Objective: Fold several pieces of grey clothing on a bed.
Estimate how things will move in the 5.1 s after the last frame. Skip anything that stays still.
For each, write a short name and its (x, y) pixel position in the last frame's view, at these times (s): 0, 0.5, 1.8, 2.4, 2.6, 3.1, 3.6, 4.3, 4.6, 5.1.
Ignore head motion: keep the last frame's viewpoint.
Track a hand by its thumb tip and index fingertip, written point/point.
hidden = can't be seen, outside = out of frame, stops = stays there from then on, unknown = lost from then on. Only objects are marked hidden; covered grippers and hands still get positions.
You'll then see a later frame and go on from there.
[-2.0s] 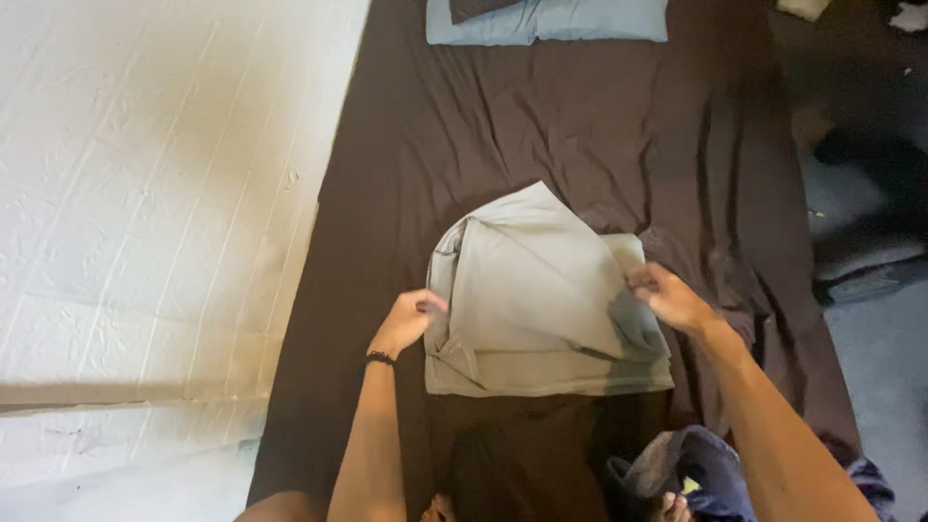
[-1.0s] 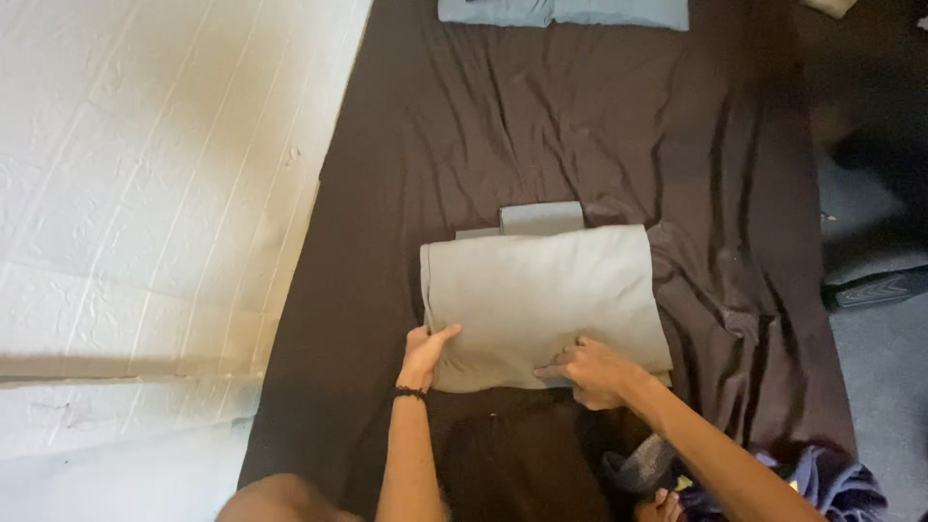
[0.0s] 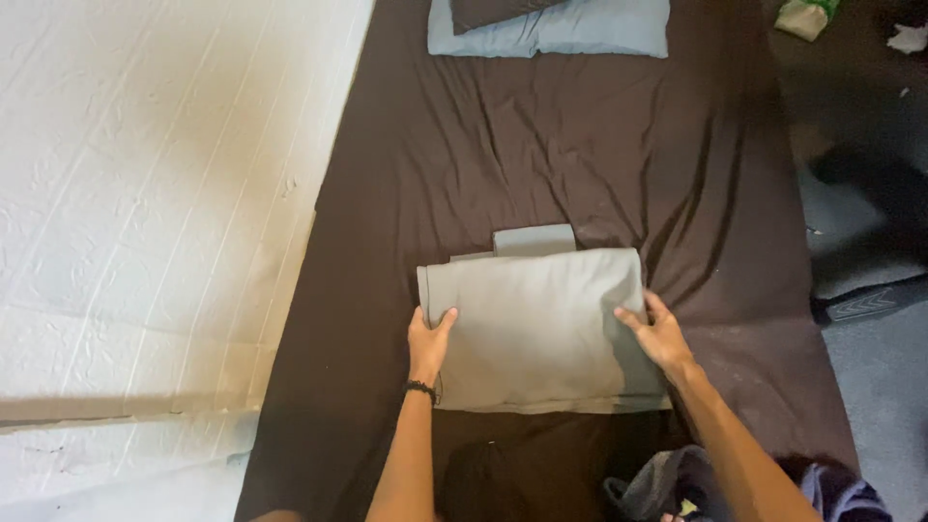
large light grey garment: (538, 332) (536, 327) (452, 311) (460, 305) (466, 303) (641, 186) outside outside outside hidden
left hand: (457, 308)/(436, 303) (474, 301)/(436, 274) (436, 286)/(431, 287) (438, 282)/(424, 292) (441, 275)/(413, 277) (600, 189)/(566, 147) outside outside outside (494, 211)/(494, 210)
right hand: (616, 311)/(637, 292) (617, 316)/(646, 313) (461, 302)/(470, 284) (481, 305)/(500, 285) (489, 300)/(504, 276) (684, 189)/(691, 166) unknown

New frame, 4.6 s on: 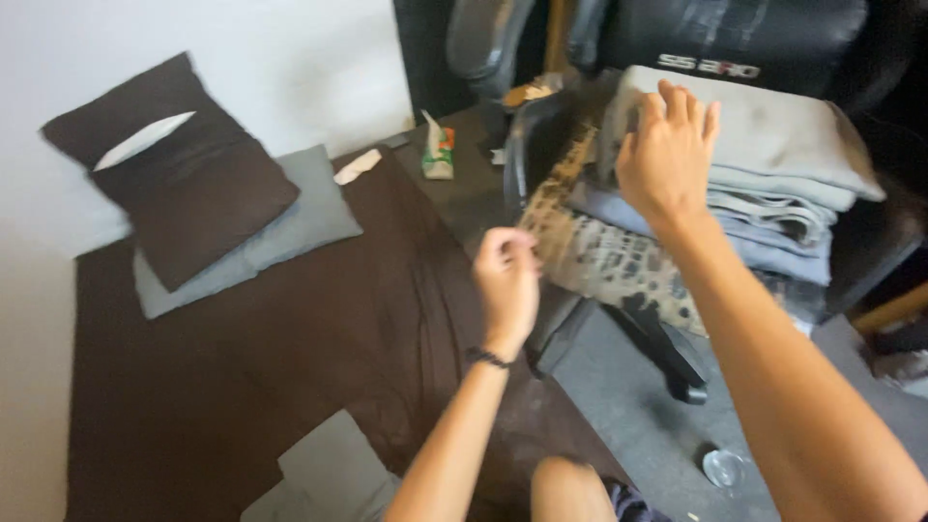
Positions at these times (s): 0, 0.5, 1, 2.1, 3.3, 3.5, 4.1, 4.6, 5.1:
blue-grey rectangular cloth: (334, 463) (334, 463) (353, 398) (342, 451) (344, 456) (357, 454) (327, 455) (299, 456) (308, 459)
left hand: (521, 237)/(528, 242) (284, 400)/(285, 398) (346, 446)/(333, 443) (333, 469)/(320, 461) (374, 464)/(364, 456) (412, 493)/(375, 456) (348, 440)/(365, 430) (291, 440)/(323, 425) (211, 488)/(251, 470)
right hand: (638, 142)/(641, 95) (350, 318)/(343, 299) (386, 403)/(393, 380) (370, 428)/(363, 430) (380, 406)/(369, 424) (395, 420)/(393, 431) (377, 390)/(347, 423) (296, 455)/(297, 423) (365, 379)/(356, 395)

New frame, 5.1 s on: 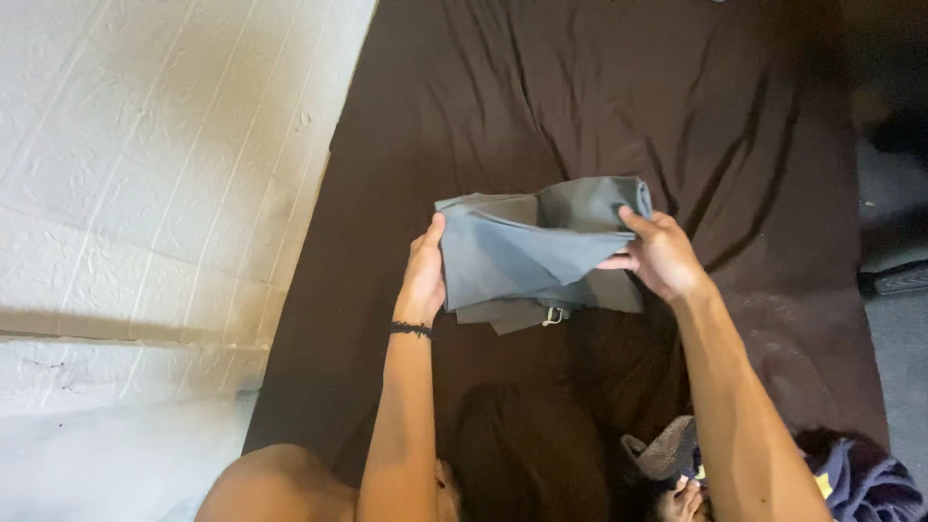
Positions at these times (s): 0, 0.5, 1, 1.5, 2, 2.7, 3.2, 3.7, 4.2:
blue-grey rectangular cloth: (536, 244) (544, 246) (543, 249) (548, 261) (558, 256) (545, 284) (572, 264) (523, 262) (500, 269)
left hand: (438, 213)/(467, 222) (412, 246)/(425, 260) (427, 250)/(426, 255) (419, 288)/(446, 266) (424, 249)/(420, 239) (428, 281)/(427, 280) (462, 275)/(460, 274) (464, 276)/(463, 268) (462, 270)/(462, 265)
right hand: (624, 206)/(599, 217) (696, 234)/(670, 238) (678, 244)/(685, 243) (701, 260)/(667, 244) (696, 239)/(692, 219) (671, 283)/(674, 281) (636, 204)/(643, 181) (467, 273)/(480, 258) (541, 262)/(567, 256)

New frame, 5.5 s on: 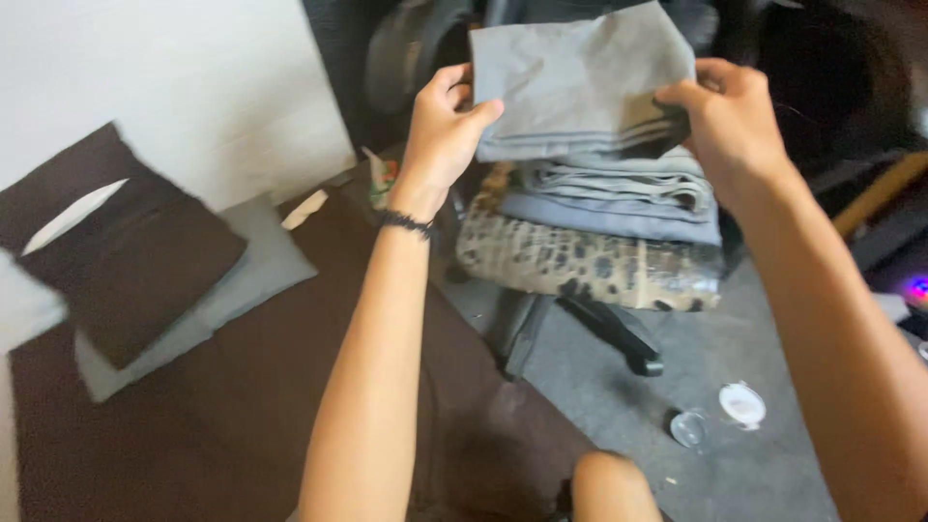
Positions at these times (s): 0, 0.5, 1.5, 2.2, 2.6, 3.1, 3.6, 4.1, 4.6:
blue-grey rectangular cloth: (583, 84) (637, 129) hidden hidden hidden hidden hidden hidden hidden
grey shorts with white drawstring: (235, 500) (235, 500) (235, 500) (249, 483) (215, 498) (267, 492) (278, 486) (220, 492) (207, 513)
left hand: (499, 104)/(484, 71) (585, 142)/(581, 111) (337, 513)/(291, 504) (294, 501)/(291, 512) (229, 474)/(244, 461) (283, 485)/(303, 504) (331, 497)/(299, 502) (300, 447)/(293, 442) outside/(289, 487)
right hand: (665, 91)/(661, 76) (689, 154)/(719, 122) (383, 432)/(378, 414) (420, 410)/(406, 398) (381, 374)/(374, 372) (422, 376)/(408, 390) (396, 424)/(416, 392) (343, 427)/(339, 411) outside

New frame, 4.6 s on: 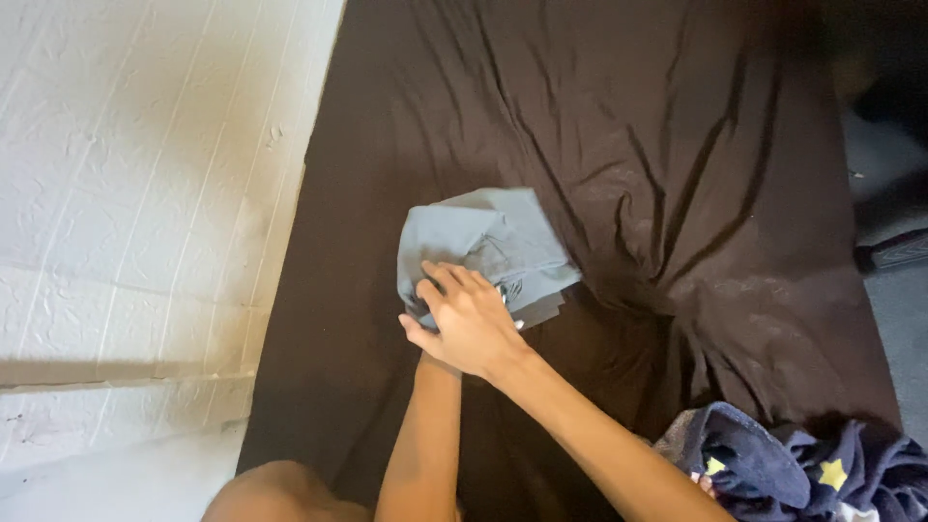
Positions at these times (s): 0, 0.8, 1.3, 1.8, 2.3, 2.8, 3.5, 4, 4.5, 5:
grey shorts with white drawstring: (483, 252) (474, 253) (496, 249) (454, 257) (465, 246) (539, 248) (531, 250) (531, 292) (542, 262) (537, 255)
left hand: (436, 281)/(456, 250) (457, 254)/(464, 238) (447, 262)/(480, 245) (461, 275)/(486, 264) (501, 232)/(528, 225) (531, 211)/(547, 215) (500, 208)/(498, 211) (538, 252)/(527, 248) (502, 263)/(498, 239) (504, 245)/(473, 215)
right hand: (411, 318)/(429, 292) (445, 247)/(452, 241) (404, 318)/(413, 291) (494, 223)/(483, 200) (530, 199)/(523, 167) (604, 192)/(542, 175) (590, 187)/(561, 176) (538, 271)/(536, 260) (572, 221)/(567, 215) (591, 222)/(595, 212)

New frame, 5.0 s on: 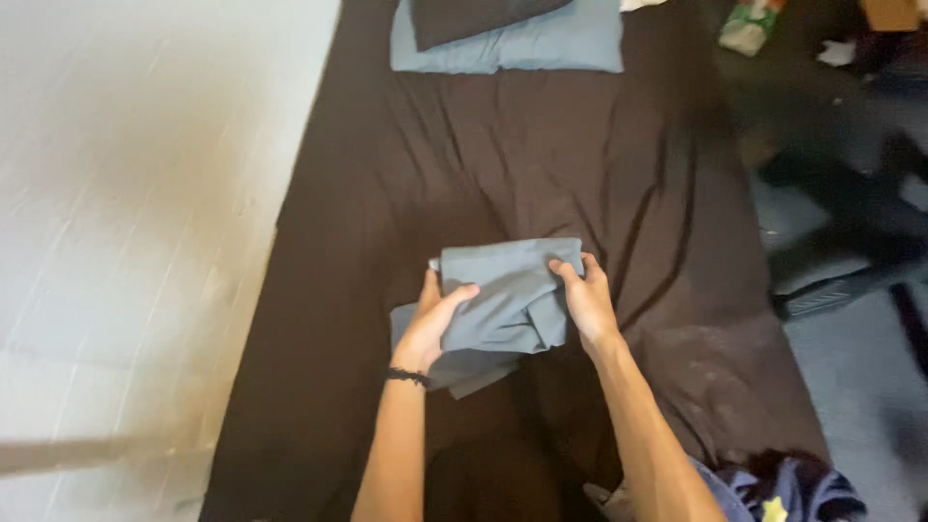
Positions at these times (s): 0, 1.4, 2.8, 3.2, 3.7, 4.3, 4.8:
grey shorts with white drawstring: (508, 296) outside hidden hidden hidden hidden hidden
darker grey garment: (464, 367) hidden (479, 320) (475, 302) (492, 258) (507, 261) (510, 270)
left hand: (476, 287)/(446, 261) outside (446, 331)/(415, 328) (465, 298)/(465, 310) (514, 270)/(476, 232) (514, 278)/(492, 232) (546, 308)/(502, 242)
right hand: (553, 264)/(556, 255) outside (520, 315)/(534, 300) (479, 348)/(479, 281) (539, 229)/(507, 242) (540, 235)/(508, 247) (545, 228)/(513, 239)

